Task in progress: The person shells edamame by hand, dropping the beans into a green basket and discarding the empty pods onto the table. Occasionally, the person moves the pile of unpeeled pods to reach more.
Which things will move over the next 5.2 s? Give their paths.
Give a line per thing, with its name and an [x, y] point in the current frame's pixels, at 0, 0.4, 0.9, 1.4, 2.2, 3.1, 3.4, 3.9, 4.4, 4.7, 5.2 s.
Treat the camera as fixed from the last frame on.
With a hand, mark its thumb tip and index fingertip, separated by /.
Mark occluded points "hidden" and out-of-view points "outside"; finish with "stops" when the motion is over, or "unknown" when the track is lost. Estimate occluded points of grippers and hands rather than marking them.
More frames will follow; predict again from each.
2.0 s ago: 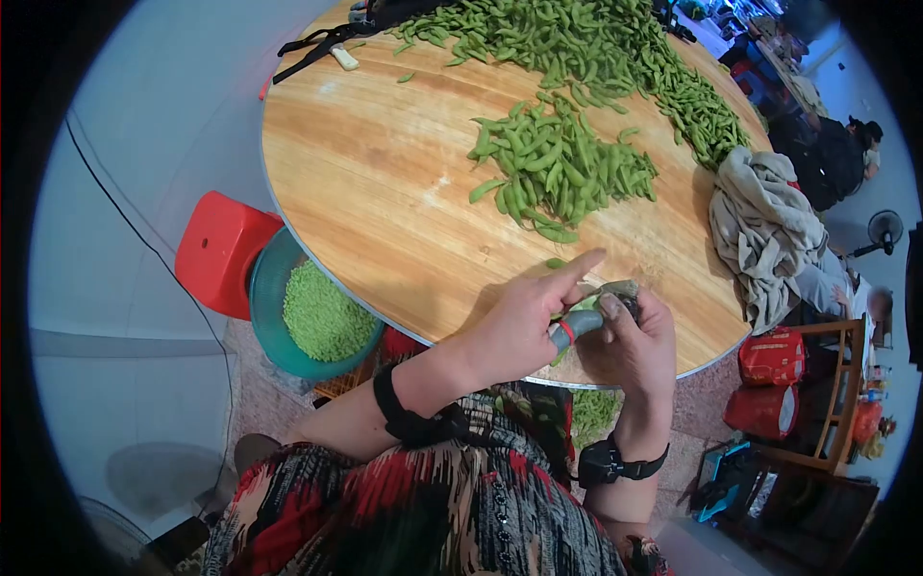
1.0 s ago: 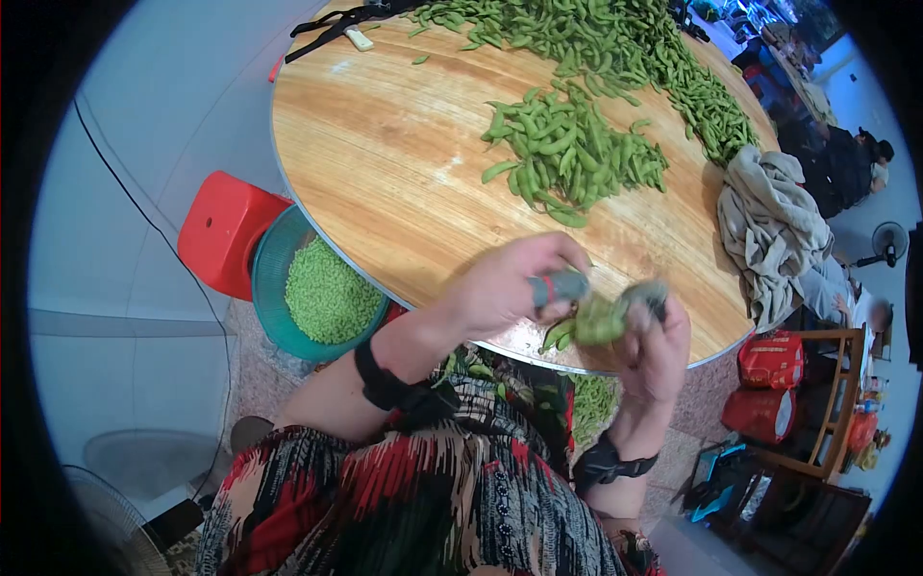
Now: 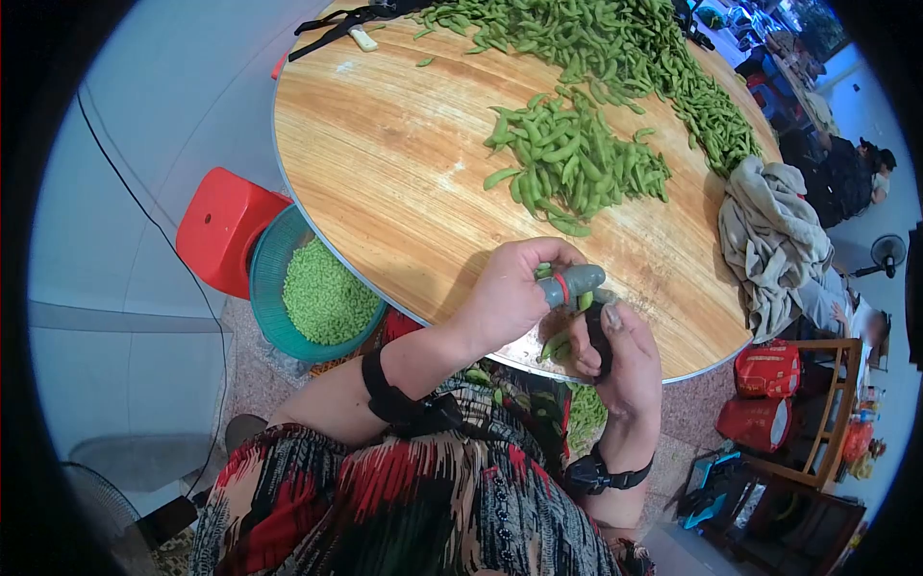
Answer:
green edamame pod: [584, 300] [574, 317] [586, 284] [582, 313] hidden hidden hidden hidden hidden hidden hidden
green edamame pod: [557, 212] [557, 212] [557, 212] [557, 212] [552, 227] [562, 254] [559, 253] [571, 270] [585, 274] [585, 279] [577, 321]
left hand: [584, 283]/[586, 280] [593, 295]/[594, 301] [589, 301]/[595, 284] [585, 322]/[612, 284] [530, 261]/[555, 242] [556, 281]/[573, 266] [566, 272]/[567, 270] [587, 303]/[591, 294] [573, 299]/[593, 263] [574, 295]/[590, 275] [580, 314]/[596, 251]
right hand: [612, 307]/[589, 322] [595, 314]/[579, 322] [601, 301]/[591, 307] [609, 299]/[613, 277] [580, 256]/[590, 244] [578, 286]/[571, 294] [595, 300]/[571, 321] [587, 299]/[574, 296] [602, 281]/[598, 284] [594, 289]/[597, 289] [606, 273]/[596, 273]

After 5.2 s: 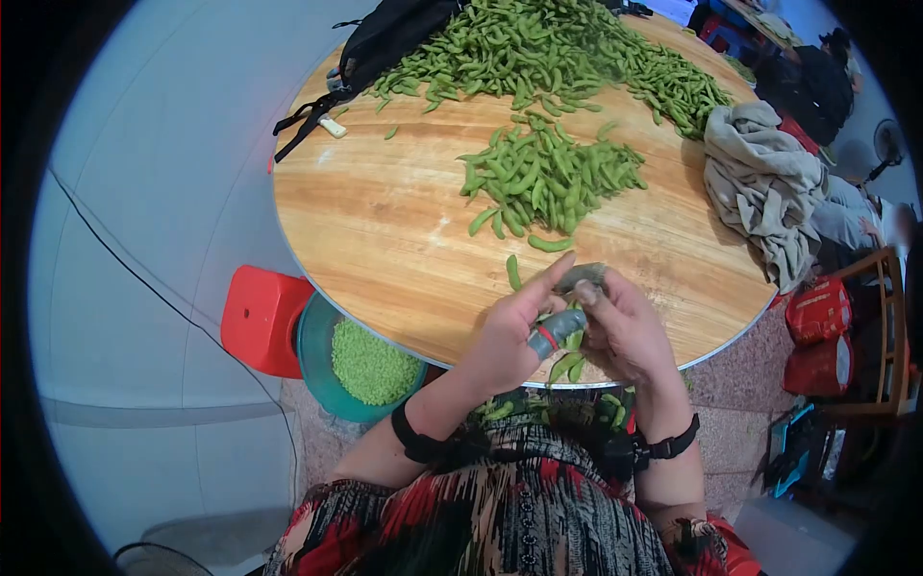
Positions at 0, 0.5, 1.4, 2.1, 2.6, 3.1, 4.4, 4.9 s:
green edamame pod: [513, 272] [513, 272] [503, 252] [550, 295] [535, 312] [567, 301] [582, 300] [568, 343]
handful of shelled beans: hidden hidden [439, 298] [505, 290] hidden hidden hidden hidden
left hand: [573, 325]/[572, 264] [561, 338]/[583, 301] [447, 275]/[454, 250] [540, 289]/[538, 276] [545, 283]/[554, 313] [567, 282]/[576, 284] [564, 299]/[583, 285] [555, 314]/[557, 313]
right hand: [586, 281]/[580, 283] [585, 297]/[581, 286] [516, 265]/[527, 261] [572, 302]/[560, 325] [579, 319]/[557, 320] [581, 312]/[566, 326] [602, 312]/[591, 314] [575, 334]/[569, 332]

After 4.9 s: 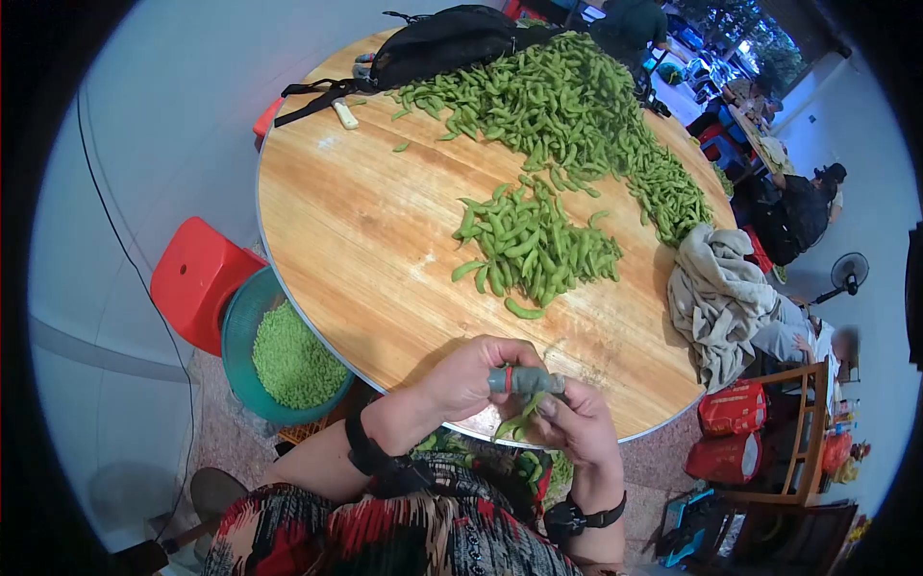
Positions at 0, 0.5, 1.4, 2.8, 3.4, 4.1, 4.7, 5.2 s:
curved green edamame pod: [522, 311] [522, 311] [570, 341] [567, 387] [547, 347] [555, 351] [536, 361] hidden
handful of shelled beans: hidden [512, 361] hidden [537, 361] [525, 349] [521, 335] hidden hidden
left hand: [531, 382]/[531, 381] [541, 379]/[542, 371] [532, 447]/[547, 437] [566, 378]/[558, 374] [550, 361]/[551, 339] [543, 341]/[553, 328] [529, 349]/[546, 336] [523, 344]/[539, 332]
right hand: [539, 401]/[532, 397] [551, 385]/[544, 389] [579, 356]/[578, 356] [577, 382]/[559, 385] [564, 367]/[558, 375] [564, 360]/[558, 366] [533, 368]/[541, 372] [520, 369]/[539, 372]

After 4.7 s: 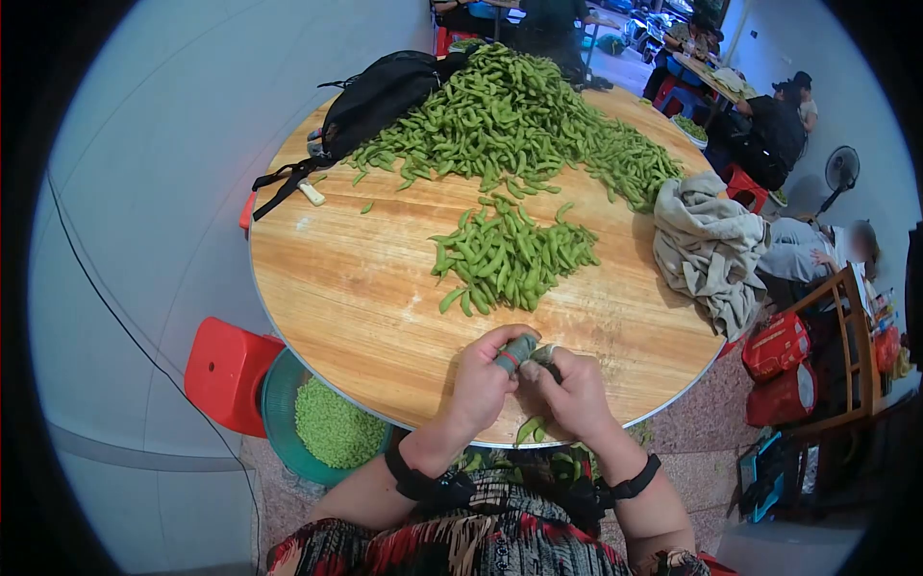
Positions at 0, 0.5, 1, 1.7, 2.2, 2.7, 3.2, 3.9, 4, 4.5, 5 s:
green edamame pod: hidden hidden hidden hidden hidden [522, 366] [533, 386] [540, 393] [534, 376] [519, 370] hidden
left hand: [521, 354]/[532, 337] [513, 351]/[524, 336] [514, 344]/[521, 330] [301, 389]/[304, 382] [346, 372]/[343, 354] [511, 407]/[514, 391] [528, 366]/[532, 363] [543, 382]/[541, 381] [545, 385]/[545, 379] [510, 374]/[527, 359] [465, 363]/[473, 348]
right hand: [527, 370]/[538, 371] [515, 374]/[533, 372] [521, 364]/[524, 368] [444, 271]/[451, 259] [538, 345]/[541, 326] [530, 375]/[545, 369] [558, 384]/[544, 408] [547, 397]/[538, 406] [550, 392]/[549, 401] [529, 380]/[536, 386] [504, 382]/[527, 375]

